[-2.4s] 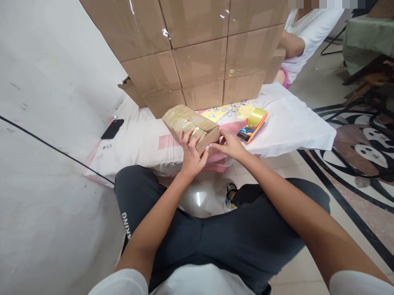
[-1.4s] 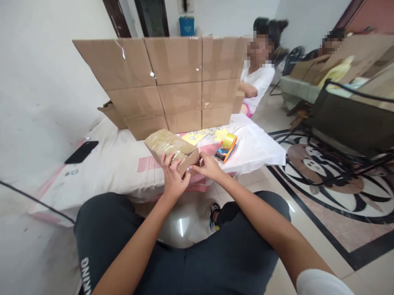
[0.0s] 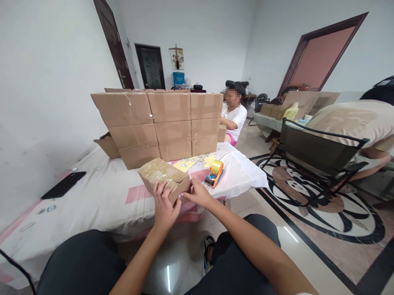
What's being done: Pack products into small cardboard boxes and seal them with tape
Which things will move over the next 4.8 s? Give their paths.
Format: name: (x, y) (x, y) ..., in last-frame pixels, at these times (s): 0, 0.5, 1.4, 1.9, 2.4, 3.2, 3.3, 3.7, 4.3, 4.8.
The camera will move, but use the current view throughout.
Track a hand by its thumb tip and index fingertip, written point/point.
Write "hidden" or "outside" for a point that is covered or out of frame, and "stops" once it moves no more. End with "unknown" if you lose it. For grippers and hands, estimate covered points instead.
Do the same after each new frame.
small taped cardboard box with sticker: (164, 179) (164, 179) (164, 179) (164, 179) (164, 178) (246, 146) (241, 147) (232, 140) stops
left hand: (178, 196)/(173, 188) (178, 197)/(173, 188) (179, 196)/(173, 188) (179, 196)/(173, 188) (179, 197)/(173, 190) (242, 156)/(246, 149) (238, 155)/(243, 149) (236, 147)/(238, 139) (160, 174)/(158, 178) (103, 168)/(104, 163)
right hand: (181, 195)/(189, 188) (181, 195)/(189, 188) (180, 198)/(190, 189) (180, 196)/(189, 189) (179, 196)/(189, 189) (244, 158)/(252, 162) (242, 157)/(248, 160) (251, 160)/(257, 159) (244, 157)/(242, 162) (145, 180)/(150, 185)

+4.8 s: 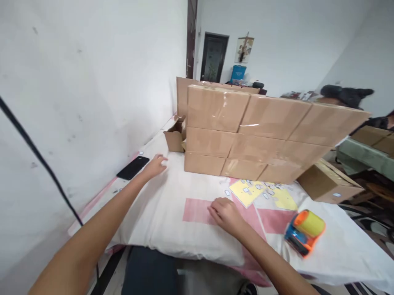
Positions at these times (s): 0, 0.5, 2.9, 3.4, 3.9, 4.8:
small cardboard box with flaps: (176, 137) (176, 131) hidden hidden (206, 215) (221, 227)
blue and yellow product packet: hidden (187, 139) (257, 211) (260, 211) (259, 213) (278, 171)
left hand: (166, 167)/(168, 160) (173, 138)/(179, 133) unknown
right hand: (211, 207)/(215, 214) (171, 148)/(183, 141) (282, 219)/(281, 222) (285, 224)/(287, 214) (259, 214)/(255, 202) (275, 197)/(270, 188)

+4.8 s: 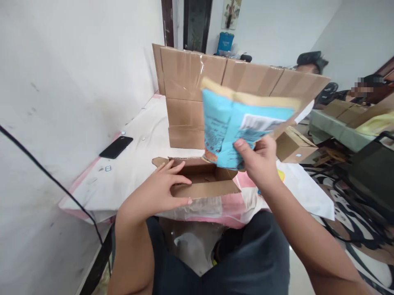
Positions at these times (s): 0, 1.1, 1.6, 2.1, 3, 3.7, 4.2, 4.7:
small cardboard box with flaps: (200, 179) (197, 171) (204, 168) (203, 166) (202, 165) (202, 167) (204, 171) (204, 171)
blue and yellow product packet: (243, 125) (199, 174) (199, 174) (199, 174) hidden hidden hidden hidden
orange and blue tape dispenser: (280, 176) (280, 176) (280, 176) (280, 176) (280, 176) (262, 182) (257, 178) (258, 185)
left hand: (191, 198)/(191, 182) (169, 177)/(173, 159) (187, 167)/(190, 158) (181, 158)/(183, 147) (203, 176)/(205, 160) (197, 176)/(202, 165) (242, 192)/(249, 189) (257, 197)/(254, 197)
right hand: (235, 140)/(235, 137) (202, 171)/(192, 160) (246, 151)/(239, 146) (241, 182)/(226, 168) (255, 166)/(255, 163) (258, 178)/(259, 174) (260, 175)/(259, 168) (260, 183)/(259, 178)

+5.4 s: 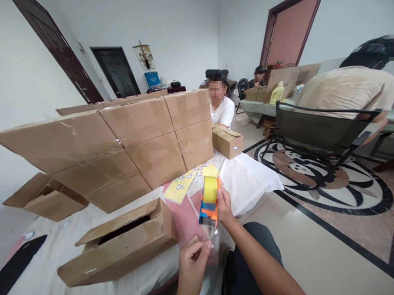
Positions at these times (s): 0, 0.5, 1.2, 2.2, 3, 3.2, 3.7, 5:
left hand: (209, 240)/(212, 258) (212, 241)/(217, 254) (210, 234)/(213, 249) (209, 232)/(209, 249) (207, 231)/(211, 242) (208, 231)/(211, 243) (207, 232)/(208, 246) (210, 236)/(207, 244)

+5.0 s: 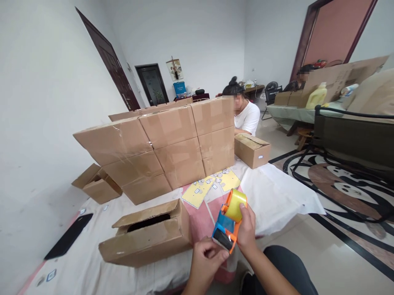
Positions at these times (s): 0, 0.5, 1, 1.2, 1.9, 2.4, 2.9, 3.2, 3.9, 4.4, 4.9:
orange and blue tape dispenser: (230, 220) (229, 220) (230, 219) (229, 219) (234, 215) (232, 216) (231, 210) (230, 209) (233, 208) (232, 210) (229, 216)
strip of clear tape: (221, 247) (221, 249) (221, 247) (221, 247) (225, 243) (220, 242) (217, 239) stops
left hand: (227, 250)/(224, 259) (230, 251)/(223, 261) (229, 252)/(224, 258) (228, 251)/(221, 261) (229, 249)/(211, 260) (223, 246)/(217, 264) (220, 244)/(211, 259) (217, 242)/(208, 258) (223, 242)/(212, 255) (225, 240)/(215, 253) (224, 243)/(217, 253)
right hand: (240, 202)/(235, 205) (241, 202)/(236, 203) (243, 202)/(237, 202) (243, 202)/(236, 202) (238, 209)/(229, 211) (241, 204)/(235, 205) (240, 198)/(234, 201) (237, 198)/(231, 198) (241, 197)/(232, 199) (239, 197)/(229, 198) (239, 198)/(231, 201)

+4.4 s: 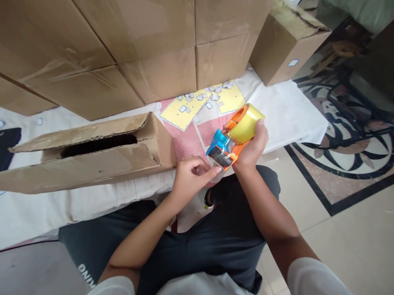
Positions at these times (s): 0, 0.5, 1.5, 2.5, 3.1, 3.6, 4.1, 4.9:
small cardboard box with flaps: (92, 154) (92, 154) (92, 154) (92, 154) (92, 154) (96, 160) (111, 147) (109, 147)
orange and blue tape dispenser: (236, 136) (229, 142) (232, 147) (244, 123) (244, 123) hidden hidden hidden
strip of clear tape: (215, 164) (213, 166) (227, 180) (218, 165) (144, 214) (48, 175) (85, 140) (87, 146)
left hand: (221, 168)/(207, 178) (219, 169)/(209, 178) (225, 177)/(217, 191) (208, 167)/(214, 170) (139, 196)/(143, 203) (52, 166)/(53, 141) (87, 157)/(95, 132) (88, 153)/(96, 132)
right hand: (262, 117)/(237, 120) (256, 120)/(239, 125) (264, 119)/(239, 132) (242, 151)/(248, 139) unknown

